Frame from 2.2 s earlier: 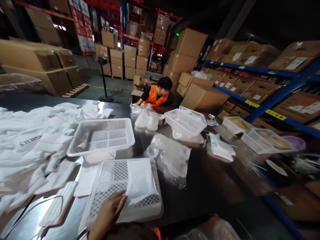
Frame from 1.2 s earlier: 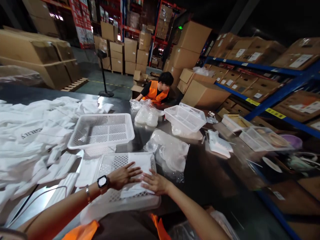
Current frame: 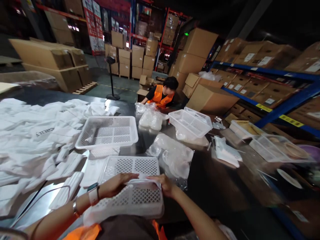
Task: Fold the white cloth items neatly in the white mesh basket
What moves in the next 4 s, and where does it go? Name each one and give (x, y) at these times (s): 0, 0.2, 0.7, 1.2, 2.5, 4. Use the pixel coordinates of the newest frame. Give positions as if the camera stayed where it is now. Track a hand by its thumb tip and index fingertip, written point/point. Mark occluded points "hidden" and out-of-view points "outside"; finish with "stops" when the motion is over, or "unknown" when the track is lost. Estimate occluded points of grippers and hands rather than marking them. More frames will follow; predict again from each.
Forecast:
white cloth pouch with black lettering: (142, 181) (141, 177) (137, 183) (138, 173) (142, 173) (92, 175)
left hand: (129, 183)/(140, 175) (128, 171)/(139, 162) (124, 198)/(135, 197) (126, 177)/(128, 178) (131, 174)/(137, 166) (89, 166)/(92, 167)
right hand: (151, 184)/(145, 179) (152, 170)/(144, 168) (146, 195)/(139, 193) (152, 175)/(149, 180) (147, 172)/(146, 165) (177, 166)/(175, 169)

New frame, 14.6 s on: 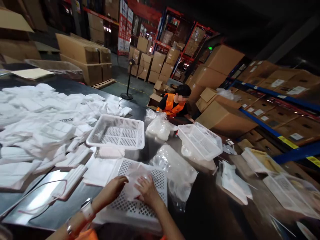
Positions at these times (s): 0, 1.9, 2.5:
translucent round pad: (135, 183) hidden (148, 201)
left hand: (124, 183)/(130, 183) (131, 191)/(138, 186) (130, 197)/(140, 182)

